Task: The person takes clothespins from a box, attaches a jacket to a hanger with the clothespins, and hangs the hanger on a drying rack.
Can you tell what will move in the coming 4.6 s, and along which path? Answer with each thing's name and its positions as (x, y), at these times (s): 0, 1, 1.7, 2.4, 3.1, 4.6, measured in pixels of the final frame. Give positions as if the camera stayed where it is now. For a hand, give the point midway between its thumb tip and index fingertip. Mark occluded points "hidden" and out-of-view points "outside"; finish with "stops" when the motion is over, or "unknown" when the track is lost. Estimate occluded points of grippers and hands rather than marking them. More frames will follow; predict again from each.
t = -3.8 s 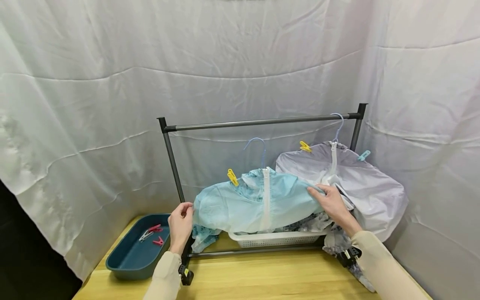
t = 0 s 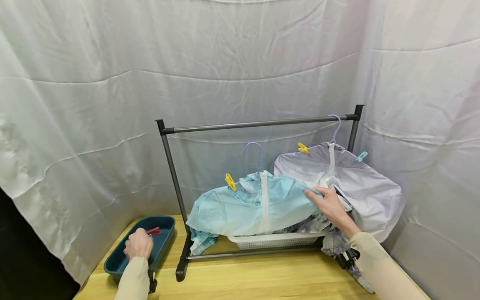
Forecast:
red clothespin: hidden (152, 212) (166, 202) (181, 192) hidden hidden
left hand: (148, 239) (157, 205) (172, 200) (190, 194) (206, 189) (252, 186)

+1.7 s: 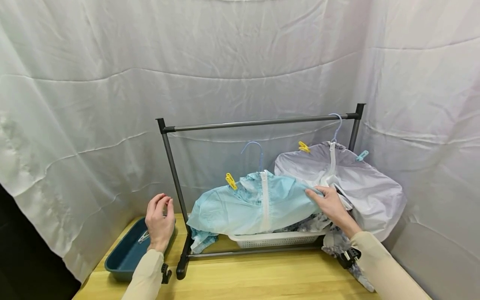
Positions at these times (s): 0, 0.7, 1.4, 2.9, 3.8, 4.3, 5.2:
light blue zip jacket: (256, 205) (255, 205) (256, 205) (255, 207) (254, 209) (254, 211) (242, 209)
blue clothes hanger: (262, 165) (261, 165) (262, 165) (259, 166) (256, 168) (253, 167) (250, 170)
red clothespin: (167, 201) (181, 191) hidden hidden (261, 187) (272, 182) (279, 185)
left hand: (173, 200) (190, 194) (206, 189) (253, 185) (266, 179) (277, 174) (285, 177)

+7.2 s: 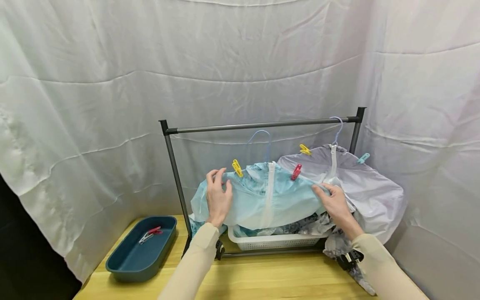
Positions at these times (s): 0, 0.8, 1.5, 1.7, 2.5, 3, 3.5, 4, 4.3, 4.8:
light blue zip jacket: (263, 198) (264, 198) (272, 184) (277, 179) (280, 181) (283, 183) (283, 185) (280, 185) (276, 187) (276, 184)
blue clothes hanger: (269, 156) (273, 160) (294, 141) (303, 137) (314, 136) (319, 140) (319, 142) (315, 143) (307, 143) (307, 143)
red clothespin: (296, 172) (300, 178) (317, 165) (323, 162) (332, 160) (336, 162) (336, 166) (332, 168) (324, 167) (324, 167)
left hand: (230, 175) (223, 172) (220, 179) (224, 184) (228, 193) (229, 200) (232, 210) (237, 218) (240, 215) (246, 199)
right hand: (314, 190) (315, 198) (327, 192) (334, 190) (336, 185) (341, 188) (342, 191) (342, 182) (328, 184) (271, 206)

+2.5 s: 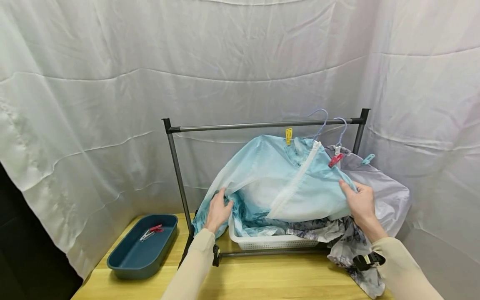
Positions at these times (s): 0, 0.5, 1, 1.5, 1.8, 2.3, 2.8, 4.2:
blue clothes hanger: (318, 136) (324, 140) (323, 142) (319, 144) (311, 143) stops
red clothespin: (336, 160) (341, 162) (341, 167) (336, 169) (329, 167) stops
white plastic basket: (276, 236) (276, 236) (276, 236) (276, 236) (276, 236) (276, 236) (276, 236) (261, 222)
left hand: (230, 193) (231, 201) (234, 210) (239, 218) (242, 216) (249, 199) (267, 201) (220, 216)
right hand: (340, 186) (346, 189) (346, 192) (346, 183) (332, 184) (274, 206) (275, 202) (288, 201)

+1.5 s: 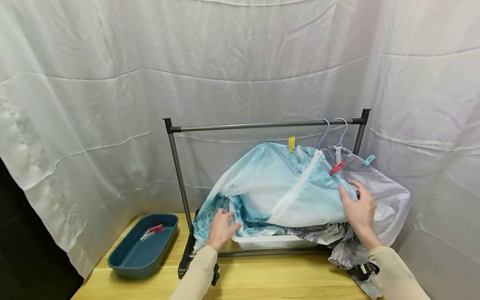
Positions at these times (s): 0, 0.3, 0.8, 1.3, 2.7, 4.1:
white plastic basket: (277, 237) (277, 237) (277, 237) (277, 237) (261, 223) (242, 224)
left hand: (239, 218) (242, 216) (249, 199) (267, 201) (220, 216) (198, 226)
right hand: (347, 184) (333, 185) (274, 207) (276, 202) (288, 202) (293, 204)

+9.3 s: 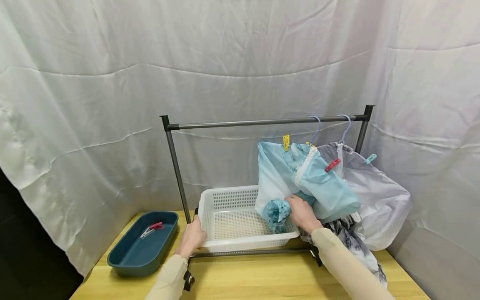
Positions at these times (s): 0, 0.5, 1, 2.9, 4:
left hand: (202, 222) (201, 217) (195, 215) (193, 214) unknown
right hand: (290, 205) (298, 196) (307, 193) (290, 219) unknown

